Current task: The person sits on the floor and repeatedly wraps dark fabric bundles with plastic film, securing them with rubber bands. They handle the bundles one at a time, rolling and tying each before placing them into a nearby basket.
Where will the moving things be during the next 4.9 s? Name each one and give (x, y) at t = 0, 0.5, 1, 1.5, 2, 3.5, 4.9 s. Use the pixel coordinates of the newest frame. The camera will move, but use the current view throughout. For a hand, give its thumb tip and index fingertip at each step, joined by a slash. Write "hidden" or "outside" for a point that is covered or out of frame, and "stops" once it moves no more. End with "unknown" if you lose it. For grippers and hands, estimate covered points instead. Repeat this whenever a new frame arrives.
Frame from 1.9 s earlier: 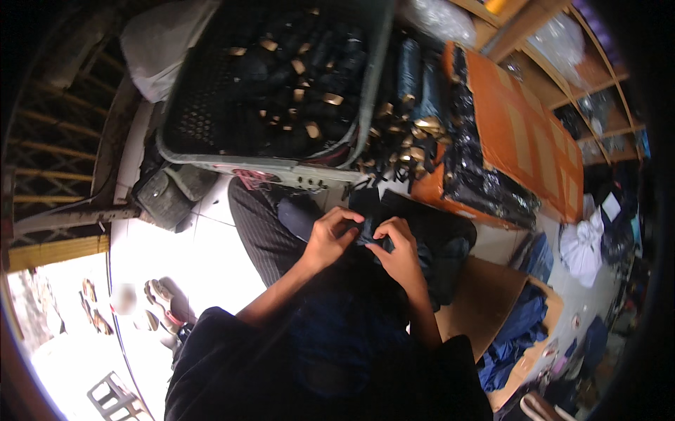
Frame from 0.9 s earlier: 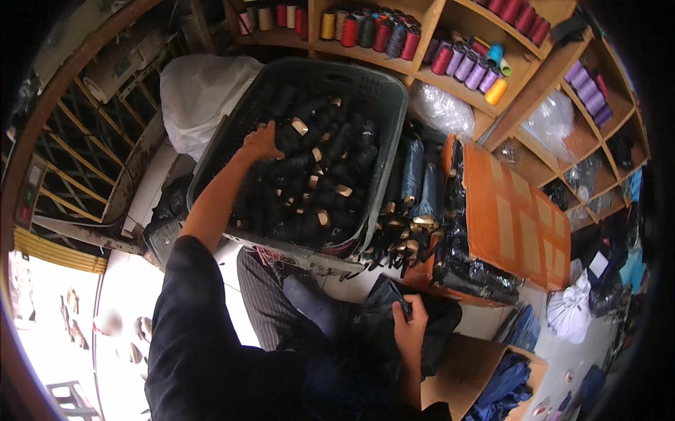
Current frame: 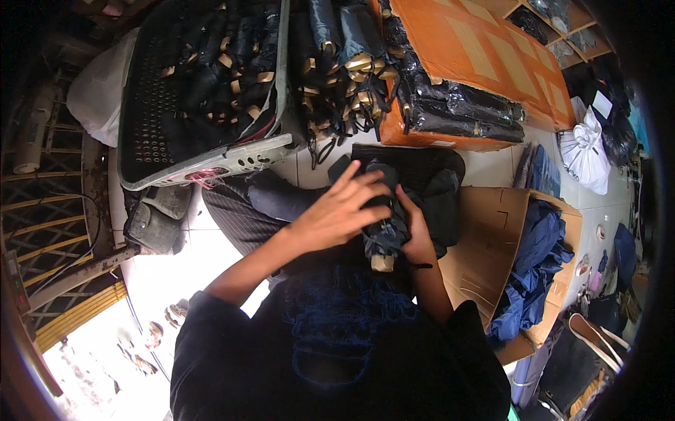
folded dark umbrella with gold handle: (383, 216) (393, 218) (385, 231) (387, 234) (388, 235) (363, 227) (349, 227)
blue-grey fabric umbrella sleeve: (342, 171) (344, 169) (357, 166) (356, 168) (352, 174) (340, 165) (326, 167)
left hand: (366, 219)/(384, 208) (347, 195)/(344, 186) (351, 200)/(355, 192) (351, 209)/(356, 200) (350, 217)/(357, 207) (336, 185)/(348, 184) (348, 197)/(338, 184)
right hand: (411, 191)/(385, 186) (405, 205)/(387, 202) (385, 228)/(378, 199) (386, 234)/(383, 197) (385, 238)/(381, 198) (361, 229)/(371, 191) (351, 238)/(356, 216)

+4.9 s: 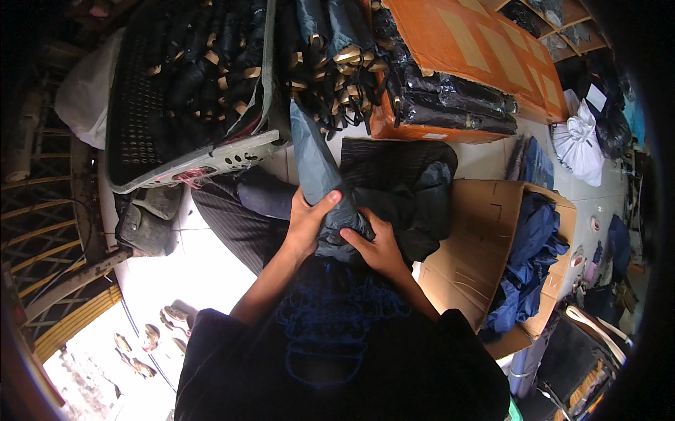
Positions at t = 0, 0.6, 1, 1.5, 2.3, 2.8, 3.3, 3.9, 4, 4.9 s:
folded dark umbrella with gold handle: (340, 223) (337, 215) (347, 200) (344, 202) (343, 197) (342, 174) (338, 168) (344, 152) (341, 152) (339, 158)
blue-grey fabric umbrella sleeve: (315, 163) (304, 139) (327, 144) (333, 124) (324, 131) (325, 116) (320, 109) (337, 127) (334, 129) (338, 139)
left hand: (338, 192)/(328, 180) (336, 186)/(341, 151) (361, 183)/(362, 176) (361, 173)/(371, 162) (365, 193)/(375, 165) (374, 174)/(372, 160) (357, 159)/(359, 147) (380, 183)/(373, 172) (376, 184)/(372, 171) (367, 190)/(361, 168)
right hand: (342, 234)/(347, 212) (346, 217)/(340, 201) (347, 218)/(366, 196) (360, 205)/(351, 178) (349, 214)/(344, 178) (349, 202)/(348, 171) (347, 214)/(345, 173) (351, 195)/(349, 179) (346, 195)/(344, 180) (339, 205)/(338, 170)

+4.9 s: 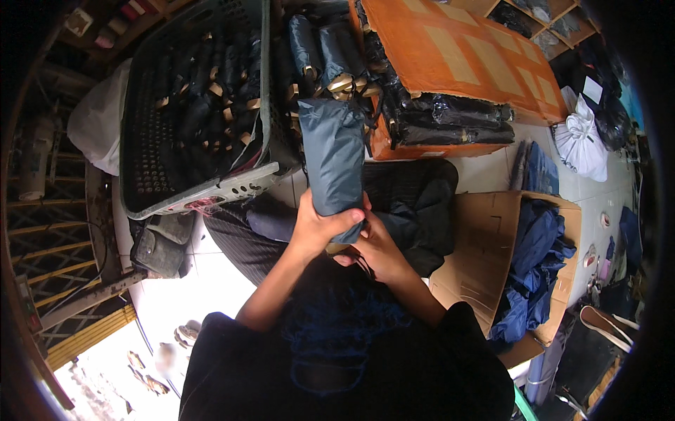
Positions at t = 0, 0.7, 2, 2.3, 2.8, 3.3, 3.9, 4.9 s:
folded dark umbrella with gold handle: (336, 184) (303, 181) (341, 167) (339, 166) (337, 172) (343, 163) (347, 158) (341, 162)
blue-grey fabric umbrella sleeve: (334, 166) (295, 174) (337, 157) (335, 158) (334, 163) (341, 156) (345, 152) (339, 157)
left hand: (362, 213)/(357, 193) (309, 190)/(320, 156) (345, 209)/(340, 203) (341, 209)/(344, 200) (343, 214)/(344, 205) (341, 210)/(347, 200) (342, 206)/(349, 203) (338, 222)/(326, 201)
right hand: (339, 229)/(338, 195) (355, 214)/(340, 203) (361, 205)/(353, 206) (362, 206)/(357, 207) (359, 208)/(355, 215) (360, 203)/(360, 205) (371, 196)/(367, 207) (369, 207)/(363, 202)

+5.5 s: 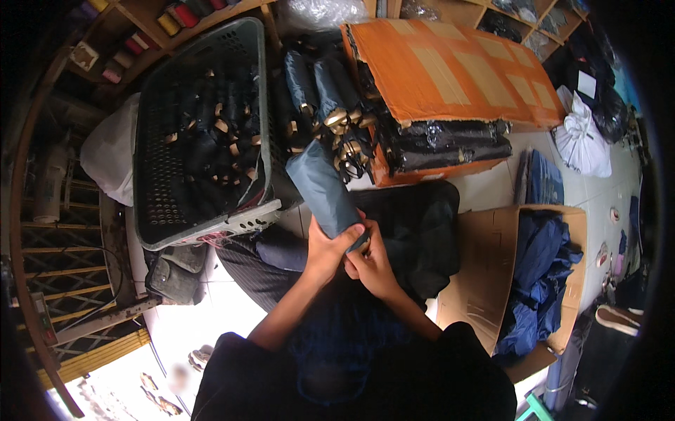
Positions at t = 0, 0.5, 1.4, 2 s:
folded dark umbrella with gold handle: (327, 195) (333, 72) (330, 93) (330, 93)
blue-grey fabric umbrella sleeve: (324, 192) (331, 67) (330, 89) (330, 89)
blue-grey fabric umbrella sleeve: hidden hidden (382, 247) (341, 227)
left hand: (359, 225)/(346, 204) (338, 244)/(340, 232) (366, 240)/(364, 230) (326, 250)/(313, 231)
right hand: (346, 242)/(356, 224) (343, 72)/(338, 83) (398, 239)/(406, 220) (354, 216)/(354, 195)

